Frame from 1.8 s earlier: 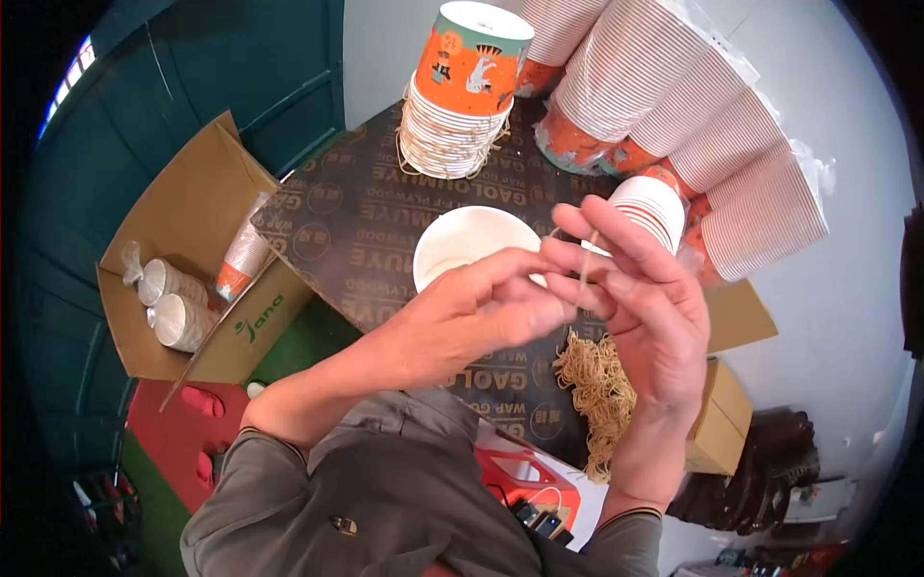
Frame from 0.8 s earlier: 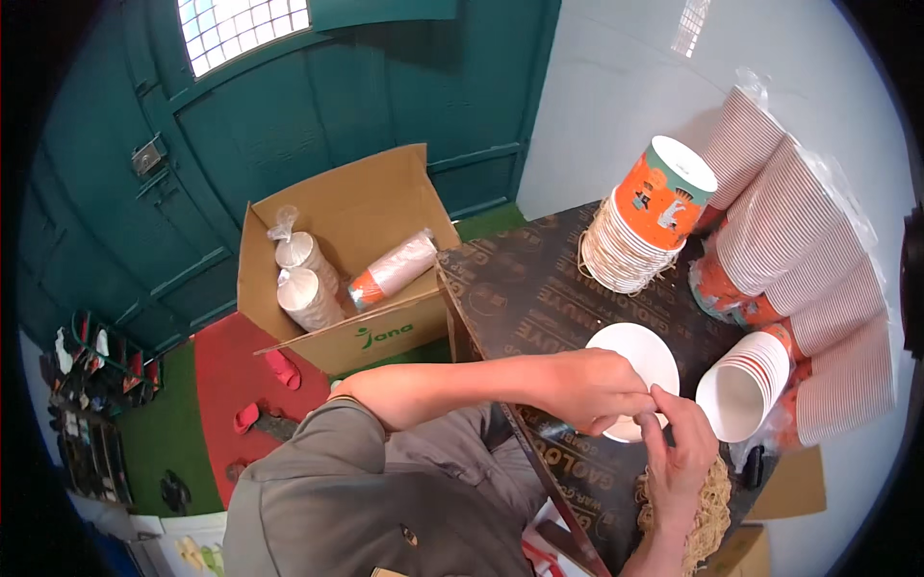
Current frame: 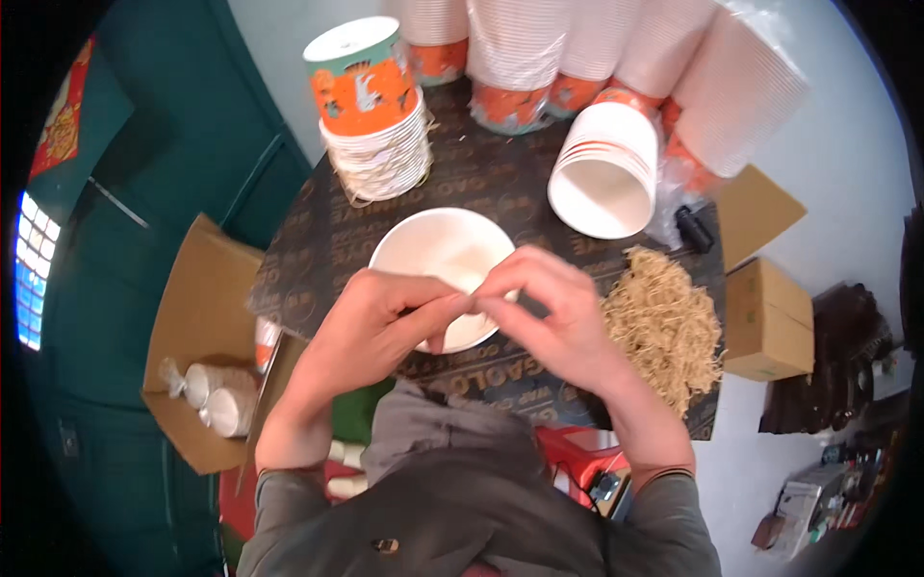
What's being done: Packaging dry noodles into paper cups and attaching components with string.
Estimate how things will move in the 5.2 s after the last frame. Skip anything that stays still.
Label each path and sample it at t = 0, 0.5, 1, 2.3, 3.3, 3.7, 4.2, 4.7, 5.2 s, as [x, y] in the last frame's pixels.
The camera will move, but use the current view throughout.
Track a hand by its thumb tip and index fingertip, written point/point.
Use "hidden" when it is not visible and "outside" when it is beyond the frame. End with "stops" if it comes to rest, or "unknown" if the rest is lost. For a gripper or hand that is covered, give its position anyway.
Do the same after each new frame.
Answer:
orange paper cup with white interior: [445, 274] [445, 274] [417, 284] [452, 241] [460, 243] [441, 249] [430, 257] [428, 270] [428, 270]
tan twine handle string: [472, 300] [466, 291] [487, 265] [502, 263] [506, 274] [478, 200] [470, 205] [465, 207] [504, 272]
left hand: [460, 304]/[465, 313] [462, 301]/[468, 319] [360, 311]/[398, 278] [474, 285]/[485, 258] [481, 280]/[489, 253] [481, 284]/[486, 281] [477, 281]/[479, 274] [473, 279]/[468, 272] [485, 282]/[481, 275]
right hand: [486, 307]/[488, 296] [478, 312]/[480, 293] [522, 267]/[519, 260] [518, 282]/[527, 273] [518, 283]/[528, 277] [512, 290]/[523, 283] [507, 295]/[514, 288] [514, 299]/[515, 283] [528, 295]/[528, 280]

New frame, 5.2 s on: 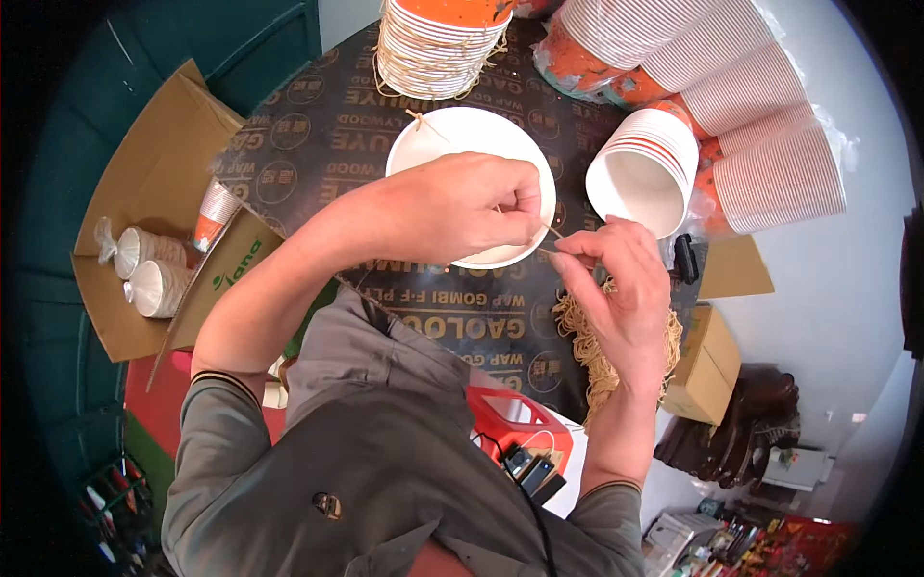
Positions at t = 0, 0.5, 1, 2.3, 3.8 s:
tan twine handle string: [549, 228] [531, 238] [534, 227] [551, 242] [549, 232]
left hand: [529, 231]/[522, 221] [546, 225]/[538, 229] [537, 235]/[542, 204] [545, 252]/[536, 260] [530, 238]/[554, 230]
right hand: [560, 260]/[570, 247] [547, 239]/[549, 238] [542, 234]/[547, 227] [571, 259]/[576, 237] [530, 251]/[535, 248]

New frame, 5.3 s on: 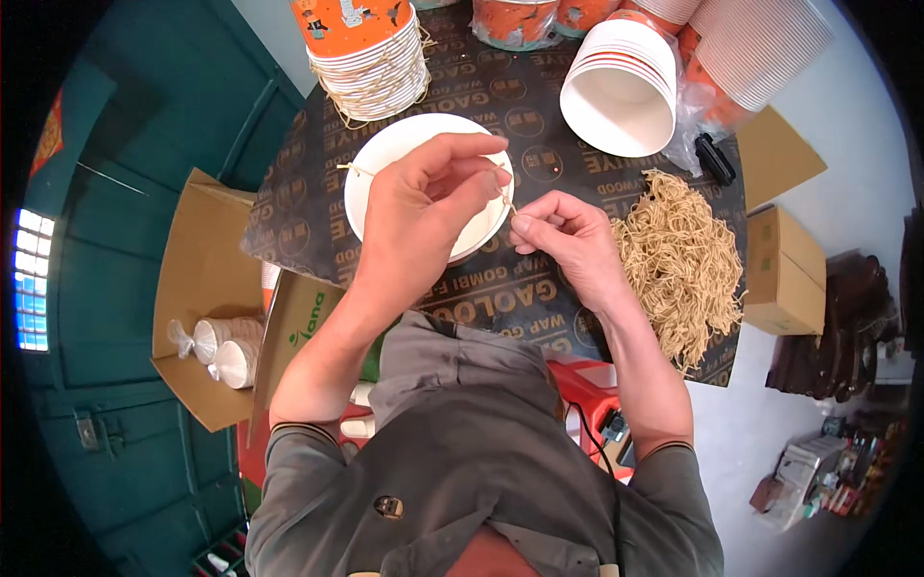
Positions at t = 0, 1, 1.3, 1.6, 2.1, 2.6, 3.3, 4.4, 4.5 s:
orange paper cup with white interior: [429, 189] [429, 189] [429, 189] [429, 189] [429, 189] [458, 171] [470, 168] [493, 165] [493, 166]
tan twine handle string: [507, 198] [533, 171] [514, 164] [514, 195] [517, 201] [504, 212] [498, 211] [476, 165] [476, 165]
left hand: [488, 180]/[498, 151] [528, 178]/[536, 157] [520, 179]/[522, 148] [508, 214]/[497, 194] [509, 213]/[508, 204] [498, 209]/[491, 210] [488, 200]/[482, 200] [520, 225]/[527, 188] [521, 224]/[532, 186]
right hand: [519, 220]/[516, 223] [527, 214]/[530, 204] [525, 210]/[527, 209] [526, 215]/[525, 209] [525, 216]/[527, 212] [523, 225]/[521, 221] [517, 235]/[528, 230] [533, 228]/[548, 215] [536, 221]/[551, 210]

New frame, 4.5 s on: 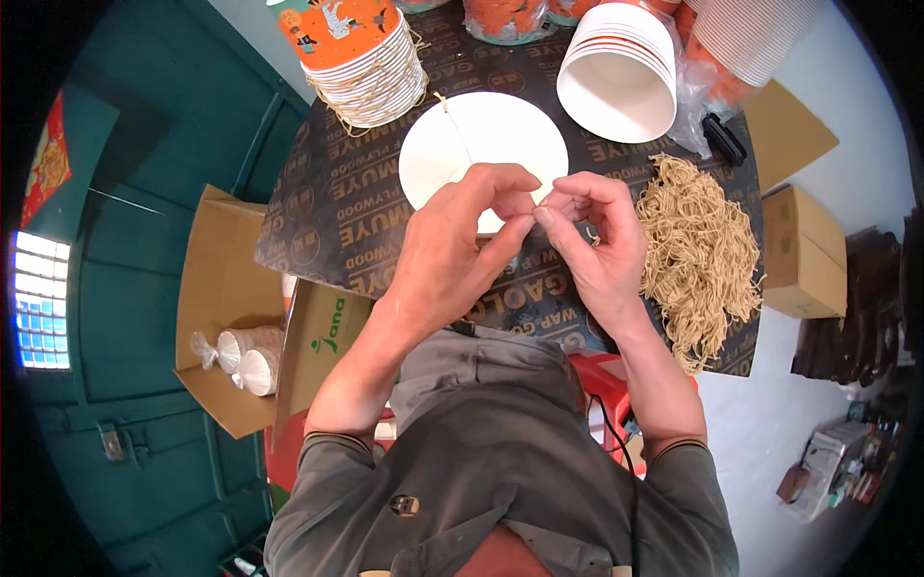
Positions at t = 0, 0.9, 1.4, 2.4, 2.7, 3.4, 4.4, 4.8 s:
tan twine handle string: [471, 163] [520, 205] [534, 203] [540, 209] [541, 213] [536, 211] [531, 227] [532, 230]
left hand: [520, 219]/[527, 180] [522, 209]/[528, 167] [519, 212]/[526, 169] [527, 225]/[536, 193] [525, 226]/[524, 217] [524, 228]/[525, 223] [515, 232]/[517, 228] [516, 239]/[518, 231]
right hand: [537, 215]/[550, 202] [545, 215]/[552, 198] [544, 213]/[547, 197] [554, 216]/[560, 215] [553, 215]/[554, 217] [549, 218]/[546, 214] [547, 235]/[538, 218] [553, 236]/[553, 226]

